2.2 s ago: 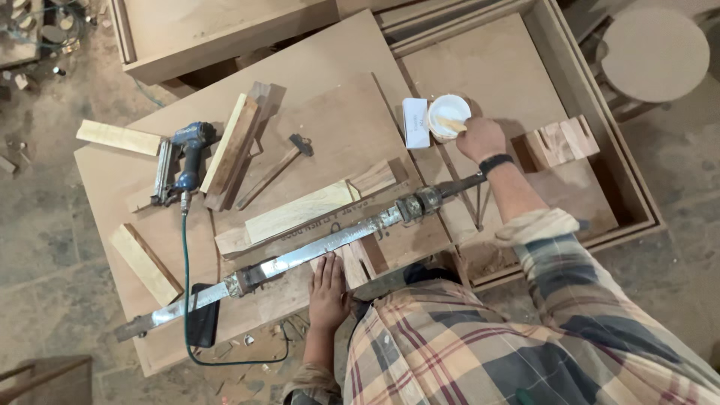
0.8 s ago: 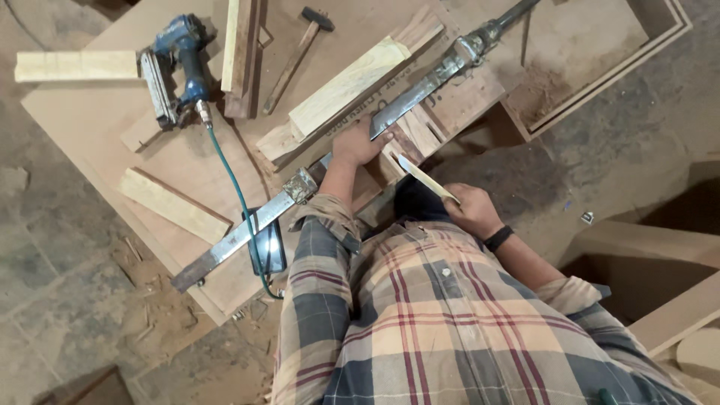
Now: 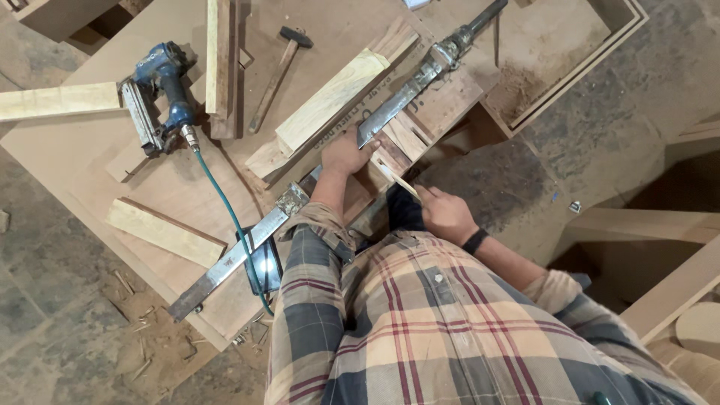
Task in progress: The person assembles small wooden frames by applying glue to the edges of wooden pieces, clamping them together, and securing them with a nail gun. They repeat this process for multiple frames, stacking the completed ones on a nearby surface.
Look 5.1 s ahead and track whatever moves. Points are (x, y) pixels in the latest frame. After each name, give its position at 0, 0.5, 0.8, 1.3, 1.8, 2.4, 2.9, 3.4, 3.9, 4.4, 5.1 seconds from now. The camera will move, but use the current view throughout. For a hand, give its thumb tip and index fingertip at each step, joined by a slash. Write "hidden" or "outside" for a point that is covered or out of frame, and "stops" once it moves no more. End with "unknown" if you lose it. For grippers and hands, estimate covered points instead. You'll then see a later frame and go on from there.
flat wooden glue spreader: (402, 182) (403, 184) (403, 185) (403, 185) (399, 180) (415, 202) (417, 210) (429, 182) (440, 157) (431, 153) (433, 161)
left hand: (377, 145)/(356, 121) (379, 145)/(356, 125) (379, 144)/(357, 124) (380, 143)/(356, 125) (378, 144)/(355, 128) (375, 146)/(350, 130) (374, 146)/(351, 128) (374, 145)/(351, 128) (400, 136)/(370, 110) (396, 138)/(370, 110) (395, 139)/(366, 110)
right hand: (424, 205)/(416, 186) (427, 212)/(419, 194) (433, 219)/(421, 195) (423, 213)/(412, 187) (420, 208)/(410, 185) (433, 220)/(423, 200) (433, 229)/(418, 211) (441, 204)/(436, 182) (454, 175)/(448, 156) (445, 174)/(442, 162) (446, 177)/(443, 173)

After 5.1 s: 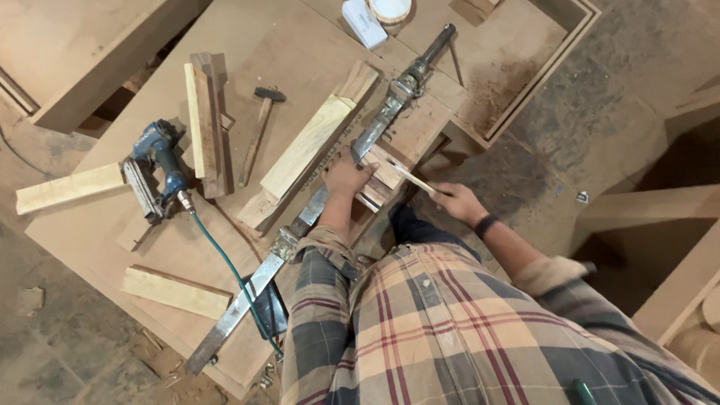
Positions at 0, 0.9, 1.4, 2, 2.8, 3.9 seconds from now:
flat wooden glue spreader: (419, 182) (432, 184) (460, 135) (394, 18) (411, 16) (423, 183)
left hand: (378, 168)/(347, 145) (374, 168)/(342, 144) (369, 178)/(338, 157) (371, 192)/(340, 171) (371, 189)/(345, 160) (376, 168)/(343, 151)
right hand: (433, 196)/(430, 192) (442, 199)/(436, 180) (475, 153)/(472, 138) (407, 18)/(402, 17) (426, 33)/(416, 14) (441, 199)/(431, 183)

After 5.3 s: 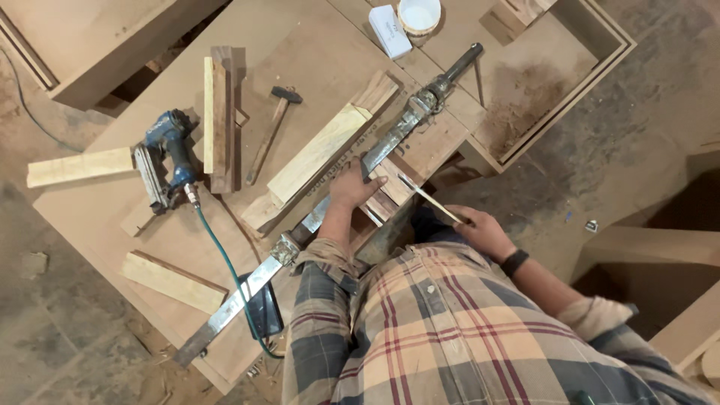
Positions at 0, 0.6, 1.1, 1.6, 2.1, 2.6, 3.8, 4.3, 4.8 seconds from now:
flat wooden glue spreader: (433, 201) (428, 189) (414, 223) (398, 241) (387, 233) (392, 232) (391, 226) (444, 216) (472, 60)
left hand: (386, 179)/(359, 151) (385, 180)/(358, 157) (365, 186)/(349, 158) (365, 184)/(350, 159) (362, 184)/(349, 160) (360, 184)/(348, 161) (361, 186)/(347, 162) (358, 194)/(342, 168) (346, 224)/(326, 214)
right hand: (451, 222)/(442, 205) (446, 212)/(438, 196) (435, 238)/(427, 221) (417, 257)/(408, 240) (402, 251)/(392, 231) (412, 255)/(403, 235) (412, 241)/(404, 223) (457, 237)/(452, 221) (488, 83)/(489, 74)

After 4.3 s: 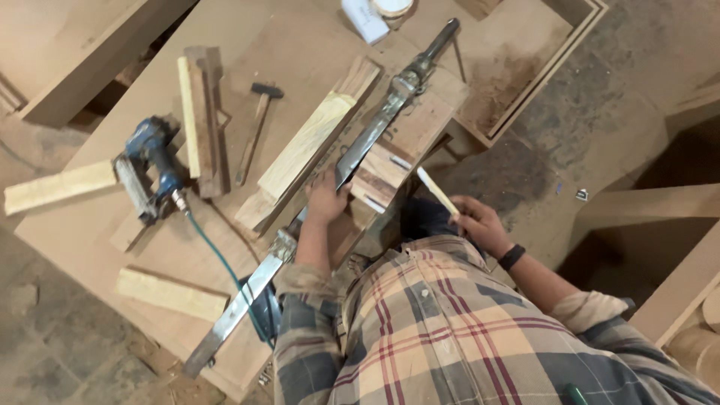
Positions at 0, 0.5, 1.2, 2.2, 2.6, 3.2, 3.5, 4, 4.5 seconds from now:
flat wooden glue spreader: (440, 195) (451, 35) outside stops
pale wooden plank with tenon ends: (306, 146) (306, 146) (306, 146) (306, 146) (306, 146) (335, 135) (464, 162) (430, 158) (398, 182)
left hand: (351, 185)/(332, 160) (342, 215)/(321, 208) (395, 201)/(358, 208) (361, 226)/(351, 215) (322, 217)/(313, 213) (322, 190)/(288, 169) (395, 207)/(375, 172) (387, 210)/(368, 205) (386, 209)/(375, 209)
right hand: (455, 216)/(448, 201) (468, 57)/(468, 49) (409, 57)/(413, 55) (405, 163)/(402, 155) (436, 156)/(440, 161) (426, 212)/(425, 206) (414, 197)/(404, 164) (402, 192)/(387, 169) (383, 204)/(376, 193)

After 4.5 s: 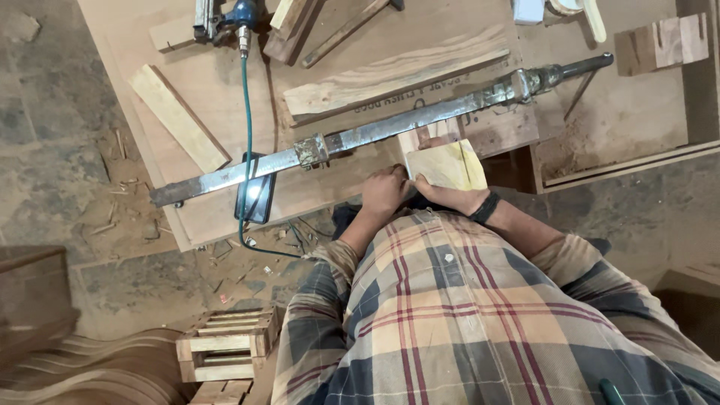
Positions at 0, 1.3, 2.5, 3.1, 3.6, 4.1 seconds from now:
pale wooden plank with tenon ends: (444, 166) (444, 168) (459, 192) (435, 173) (423, 162) (427, 156)
wooden-handled hammer: (350, 28) (350, 28) (363, 35) (464, 106) (526, 122) (566, 113)
left hand: (412, 182)/(403, 175) (411, 180)/(402, 173) (418, 185)/(410, 156) (459, 177)/(424, 141) (436, 162)/(420, 138) (439, 160)/(428, 134)
right hand: (419, 177)/(419, 162) (417, 178)/(416, 160) (350, 34)/(355, 27) (475, 124)/(458, 97) (578, 113)/(548, 113) (590, 123)/(575, 112)

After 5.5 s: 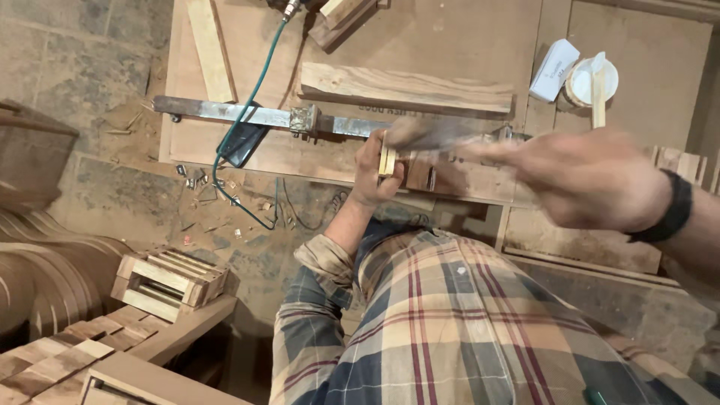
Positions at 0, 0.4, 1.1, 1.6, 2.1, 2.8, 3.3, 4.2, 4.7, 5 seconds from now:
pale wooden plank with tenon ends: (388, 158) (387, 155) (438, 197) (447, 218) (454, 212) (433, 199) (397, 168) (402, 163) (389, 160) (397, 161)
wooden-handled hammer: (478, 146) (469, 163) (437, 152) (434, 156) (433, 151) (449, 82) (462, 57) stops
slotted wooden block: (422, 172) (422, 172) (422, 172) (422, 172) (422, 172) (422, 172) (422, 172) (470, 176) (406, 136) (400, 142)
left hand: (400, 163)/(396, 141) (397, 165)/(391, 132) (392, 196)/(388, 183) (395, 204)/(391, 187) (397, 200)/(395, 187) (391, 205)/(390, 183) (399, 195)/(380, 138) (403, 197)/(403, 138) (401, 187)/(407, 130) (398, 186)/(406, 130)
right hand: (524, 177)/(478, 145) (505, 181)/(465, 155) (464, 168)/(448, 145) (467, 167)/(455, 146) (463, 170)/(441, 153) (467, 111)/(462, 83) (446, 207)/(457, 162) (463, 205)/(491, 156) (429, 188)/(422, 89) (427, 187)/(400, 95)

